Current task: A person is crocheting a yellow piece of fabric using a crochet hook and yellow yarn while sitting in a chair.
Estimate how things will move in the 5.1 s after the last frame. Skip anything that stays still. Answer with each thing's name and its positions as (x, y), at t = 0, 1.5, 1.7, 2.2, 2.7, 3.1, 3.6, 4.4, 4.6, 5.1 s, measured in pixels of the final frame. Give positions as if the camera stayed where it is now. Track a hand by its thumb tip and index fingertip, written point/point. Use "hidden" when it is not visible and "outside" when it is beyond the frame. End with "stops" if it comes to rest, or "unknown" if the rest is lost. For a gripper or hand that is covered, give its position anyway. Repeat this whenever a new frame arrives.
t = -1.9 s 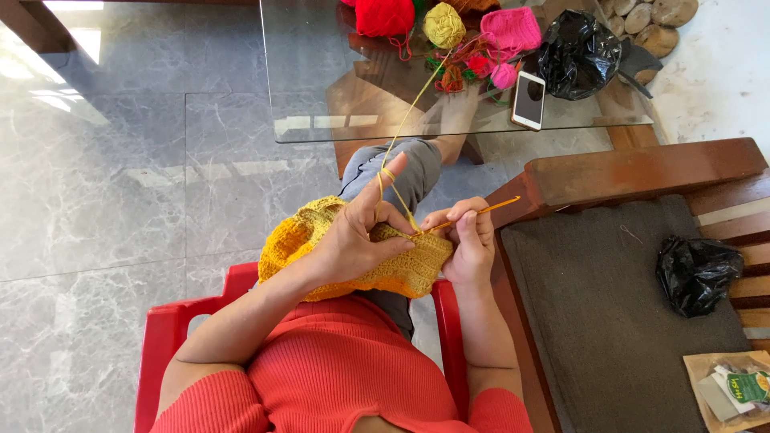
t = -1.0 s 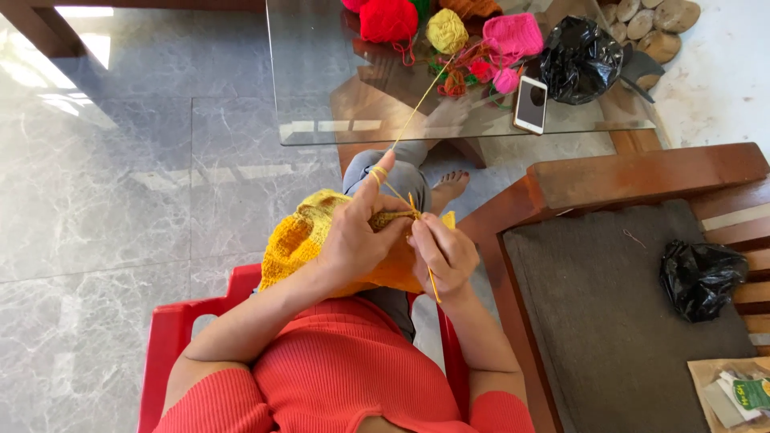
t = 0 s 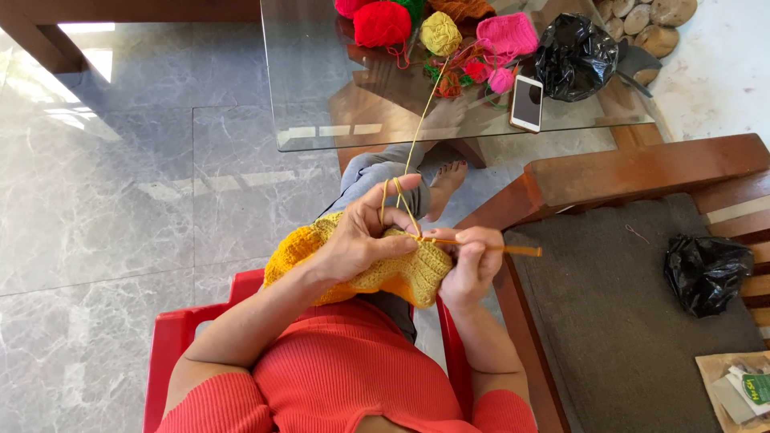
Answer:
orange crochet hook: (479, 245) (450, 260) (436, 256) (478, 264) (479, 246) (448, 257) (474, 244) (475, 247) (466, 259) (449, 268)
yellow crocheted fabric: (359, 265) (343, 258) (342, 258) (353, 261) (353, 263) (348, 254) (357, 260) stops
left hand: (418, 248)/(415, 178) (423, 246)/(416, 187) (423, 247)/(413, 184) (407, 241)/(414, 195) (409, 254)/(423, 216) (425, 241)/(424, 191) (424, 253)/(429, 198) (408, 249)/(420, 211) (405, 246)/(419, 223) (416, 244)/(415, 198)
right hand: (483, 247)/(464, 241) (430, 248)/(426, 237) (423, 250)/(423, 239) (469, 263)/(451, 248) (482, 246)/(461, 245) (437, 245)/(434, 232) (475, 239)/(459, 236) (465, 240)/(454, 242) (445, 252)/(438, 247) (433, 265)/(433, 252)

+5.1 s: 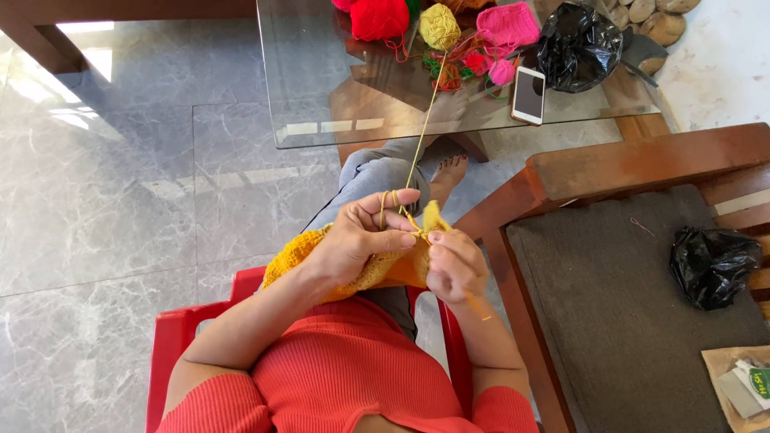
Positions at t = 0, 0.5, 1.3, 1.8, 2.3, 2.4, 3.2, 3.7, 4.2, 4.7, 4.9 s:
orange crochet hook: (448, 265) (482, 249) (474, 255) (468, 227) (470, 240) (469, 255) (485, 266) (480, 237) (464, 256) (442, 256) (456, 250)
yellow crocheted fabric: (351, 260) (355, 260) (354, 260) (369, 257) (357, 253) (355, 255) (358, 257) (355, 261) (349, 260) stops
left hand: (414, 241)/(412, 193) (411, 244)/(415, 209) (422, 247)/(421, 200) (403, 222)/(388, 225) (428, 252)/(419, 172) (430, 244)/(420, 180) (418, 249)/(418, 193) (415, 253)/(423, 208) (431, 257)/(428, 197) (432, 244)/(421, 184) (423, 238)/(416, 182)
right hand: (432, 262)/(431, 249) (480, 242)/(469, 246) (465, 247)/(452, 244) (468, 222)/(453, 227) (469, 239)/(454, 234) (456, 247)/(446, 239) (483, 267)/(465, 256) (493, 237)/(473, 237) (456, 248)/(445, 243) (427, 248)/(429, 239) (444, 248)/(436, 234)

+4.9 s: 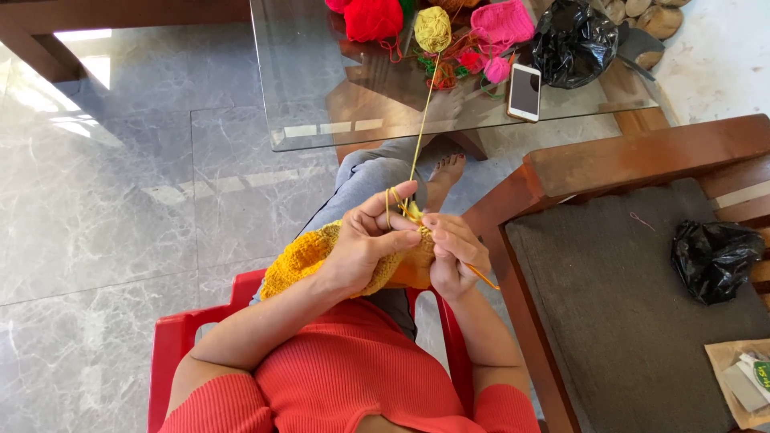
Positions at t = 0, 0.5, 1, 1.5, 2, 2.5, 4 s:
orange crochet hook: (452, 249) (476, 264) (485, 253) (462, 251) (482, 267) (476, 248) (440, 256)
yellow crocheted fabric: (346, 260) (350, 258) (351, 261) (348, 255) (368, 260) (363, 256) (351, 260)
left hand: (420, 238)/(411, 182) (407, 234)/(407, 187) (399, 250)/(417, 221) (425, 249)/(421, 201) (389, 250)/(405, 211) (430, 244)/(428, 183) (422, 241)/(417, 190)
right hand: (440, 247)/(433, 233) (471, 266)/(457, 249) (492, 253)/(470, 250) (458, 252)/(442, 241) (470, 259)/(457, 244) (473, 237)/(463, 234) (423, 248)/(424, 241)

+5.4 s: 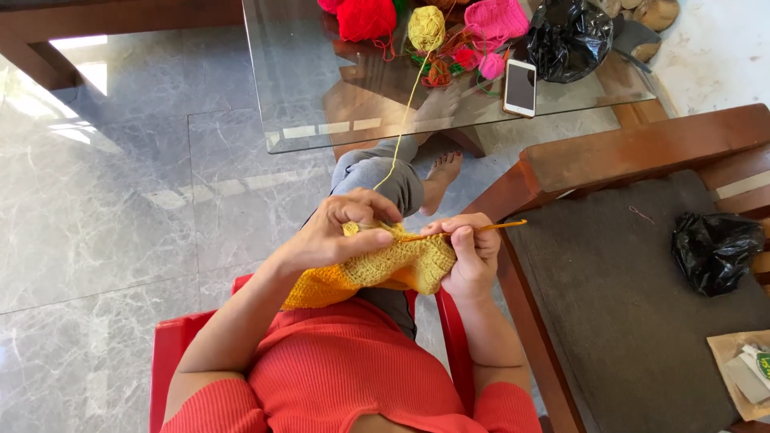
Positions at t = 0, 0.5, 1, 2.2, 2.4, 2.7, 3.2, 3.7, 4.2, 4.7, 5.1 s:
orange crochet hook: (464, 231) (442, 260) (472, 263) (443, 263) (435, 258) (467, 262) (482, 263) (474, 249) (446, 248) (462, 242) (455, 240)
yellow crocheted fabric: (365, 262) (345, 258) stops
left hand: (389, 238)/(371, 247) (420, 242)/(409, 184) (413, 248)/(408, 187) (424, 247)/(416, 191) (426, 240)/(418, 186) (417, 235)/(413, 189) (406, 253)/(410, 229) (418, 240)/(404, 178) (418, 239)/(399, 164) (404, 241)/(377, 152) (414, 250)/(392, 161)
right hand: (465, 227)/(447, 230) (424, 243)/(424, 235) (463, 257)/(450, 247) (422, 250)/(426, 243) (420, 251)/(424, 247) (456, 264)/(448, 245) (483, 263)/(466, 262) (465, 248)/(452, 242) (442, 248)/(437, 241) (446, 232)/(438, 227) (447, 231)/(437, 226)

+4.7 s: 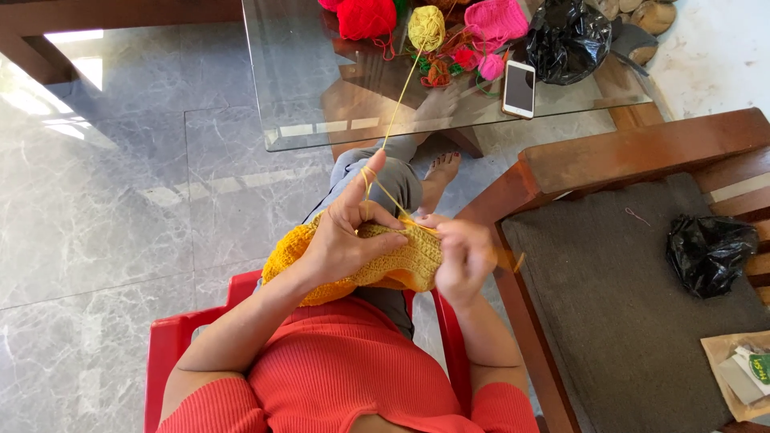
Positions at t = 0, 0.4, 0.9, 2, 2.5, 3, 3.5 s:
orange crochet hook: (463, 243) (456, 241) (467, 223) (477, 273) (466, 262) (429, 244) (467, 261)
left hand: (406, 241)/(379, 153) (415, 251)/(394, 161) (405, 248)/(400, 167) (409, 249)/(402, 174) (411, 241)/(405, 178) (414, 235)/(397, 170) (407, 241)/(404, 181)
right hand: (447, 233)/(439, 228) (448, 232)/(438, 227) (477, 219)/(462, 222) (475, 265)/(463, 259) (455, 250)/(447, 250) (414, 236)/(414, 229) (462, 257)/(451, 247)

